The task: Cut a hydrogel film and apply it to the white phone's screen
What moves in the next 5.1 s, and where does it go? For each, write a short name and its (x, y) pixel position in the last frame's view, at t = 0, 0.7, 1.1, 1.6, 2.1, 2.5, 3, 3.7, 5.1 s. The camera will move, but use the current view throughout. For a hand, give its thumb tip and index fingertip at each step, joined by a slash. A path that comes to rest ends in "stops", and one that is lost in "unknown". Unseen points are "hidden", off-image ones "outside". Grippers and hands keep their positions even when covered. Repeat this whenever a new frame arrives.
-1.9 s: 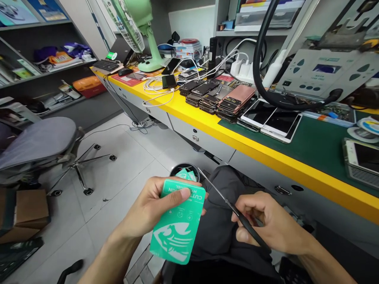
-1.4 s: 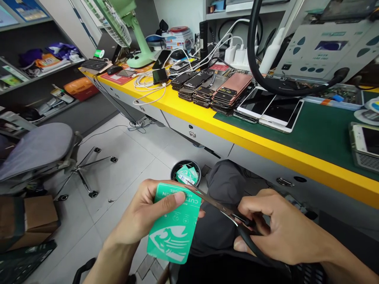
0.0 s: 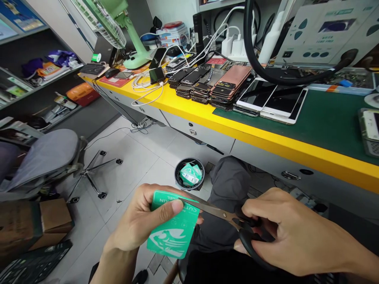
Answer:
green hydrogel film sheet: (173, 225) (170, 224) (158, 215) (150, 210) (152, 213) (162, 219) (167, 225) (169, 226) (170, 228)
black-handled scissors: (232, 219) (229, 217) (209, 206) (199, 199) (199, 196) (195, 198) (196, 206) (197, 211) (197, 212)
left hand: (188, 206)/(196, 206) (185, 203)/(193, 207) (170, 193)/(179, 196) (164, 188)/(172, 191) (162, 184)/(170, 182) (163, 181)/(172, 178) (164, 184)/(170, 181) (163, 191)/(166, 185) (163, 194)/(164, 191)
right hand: (245, 235)/(263, 238) (242, 233)/(262, 239) (217, 224)/(240, 219) (209, 214)/(229, 204) (197, 221)/(216, 213) (189, 228)/(200, 223) (188, 244)/(215, 231) (194, 237)/(221, 236) (196, 239)/(224, 238)

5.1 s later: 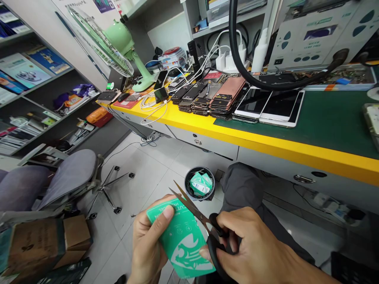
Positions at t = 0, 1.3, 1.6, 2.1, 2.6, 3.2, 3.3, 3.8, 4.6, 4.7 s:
green hydrogel film sheet: (181, 238) (181, 238) (181, 239) (177, 236) (167, 229) (168, 222) (172, 222) (173, 224) (161, 197) (161, 197)
black-handled scissors: (207, 222) (207, 223) (208, 224) (207, 207) (197, 185) (191, 188) (190, 189) (193, 191) (204, 180) (206, 180)
left hand: (173, 206)/(174, 203) (174, 209)/(173, 202) (174, 207)/(175, 201) (173, 201)/(178, 196) (163, 196)/(169, 193) (164, 190)/(169, 198) (165, 190)/(170, 199) (167, 201)/(173, 204) (155, 185)/(158, 188) (156, 184)/(159, 187)
right hand: (208, 250)/(235, 248) (211, 254)/(238, 250) (210, 255)/(238, 249) (200, 232)/(219, 235) (188, 186)/(201, 193) (180, 207)/(187, 202) (179, 211)/(188, 205) (179, 214)/(190, 209) (193, 200)/(199, 207) (193, 201)/(200, 211)

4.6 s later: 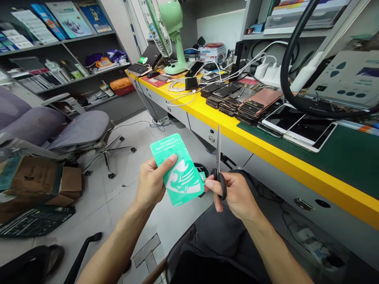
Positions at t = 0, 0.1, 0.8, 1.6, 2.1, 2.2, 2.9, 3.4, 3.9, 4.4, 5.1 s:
green hydrogel film sheet: (178, 170) (179, 169) (151, 149) (139, 151) (141, 152) (140, 151) (137, 155) (136, 156) (141, 153) (151, 153) (160, 145)
black-handled scissors: (219, 169) (221, 170) (212, 172) (191, 194) (190, 193) (190, 193) (191, 196) (189, 197) (191, 194) (198, 191) (206, 186)
left hand: (179, 156)/(177, 161) (179, 156)/(178, 161) (173, 164)/(175, 170) (162, 167)/(163, 169) (161, 169)/(163, 171) (160, 169)/(163, 171) (161, 170)/(162, 172) (159, 173)/(161, 176) (165, 169)/(166, 173) (170, 165)/(170, 169) (175, 164)/(176, 172)
right hand: (205, 181)/(206, 190) (205, 183)/(206, 193) (197, 189)/(202, 193) (184, 208)/(206, 216) (187, 207)/(207, 217) (188, 206)/(205, 216) (192, 207)/(206, 220) (188, 209)/(204, 222) (186, 205)/(209, 216) (187, 215)/(196, 220) (191, 200)/(197, 212)

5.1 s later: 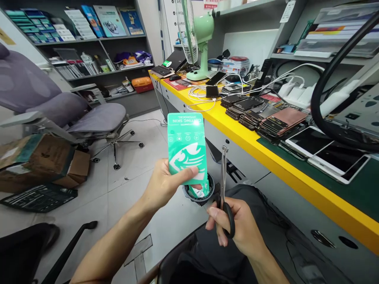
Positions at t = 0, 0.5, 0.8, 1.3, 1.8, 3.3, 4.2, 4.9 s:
green hydrogel film sheet: (187, 148) (193, 155) (196, 156) (173, 140) (179, 156) (224, 153) (237, 147) (238, 142)
black-handled scissors: (223, 196) (218, 192) (216, 196) (230, 197) (227, 167) (309, 106) (291, 112) (292, 109)
left hand: (200, 169)/(198, 177) (203, 174)/(205, 174) (209, 172)/(208, 175) (190, 148)/(193, 152) (194, 158)/(215, 153) (214, 163)/(218, 169) (208, 156)/(225, 168) (211, 164)/(224, 170)
right hand: (208, 208)/(211, 223) (222, 203)/(208, 220) (222, 206)/(211, 228) (220, 204)/(218, 218) (208, 177)/(208, 180) (272, 126)/(268, 135) (259, 132)/(258, 137) (262, 125)/(261, 132)

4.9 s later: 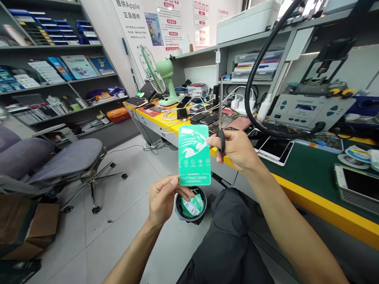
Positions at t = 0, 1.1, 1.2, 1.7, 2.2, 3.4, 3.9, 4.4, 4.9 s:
green hydrogel film sheet: (194, 155) (190, 161) (190, 162) (190, 172) (177, 171) (180, 174) (186, 176) (190, 177) (190, 177)
black-handled scissors: (220, 126) (225, 156) (231, 155) (228, 160) (209, 177) (217, 188) (223, 186) stops
left hand: (177, 179)/(190, 181) (168, 168)/(169, 168) (167, 165)/(167, 165) (166, 158)/(174, 154) (184, 170)/(185, 174) (188, 176)/(187, 179) (193, 177)/(193, 180) (195, 178)/(195, 183) (172, 159)/(194, 165)
right hand: (205, 140)/(209, 144) (210, 162)/(211, 167) (215, 164)/(215, 168) (211, 174)/(216, 175) (196, 187)/(198, 194) (205, 197)/(205, 203) (206, 196)/(209, 206) stops

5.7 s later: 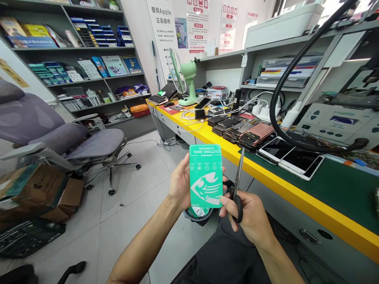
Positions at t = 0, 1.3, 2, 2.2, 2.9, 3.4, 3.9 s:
green hydrogel film sheet: (206, 176) (212, 170) (218, 191) (222, 198) (226, 193) (239, 165) (208, 163)
black-handled scissors: (236, 191) (243, 188) (260, 159) (239, 151) (236, 149) (280, 132) (245, 168)
left hand: (191, 153)/(220, 161) (198, 163)/(219, 165) (208, 170)/(209, 182) (215, 176)/(215, 187) (212, 184)/(210, 199) (199, 187)/(203, 194) (206, 160)/(207, 167)
right hand: (219, 198)/(224, 210) (223, 194)/(229, 204) (236, 175)/(234, 171) (231, 171)/(227, 168) (230, 167)/(228, 168) (259, 147)/(261, 146) (226, 171)/(229, 176)

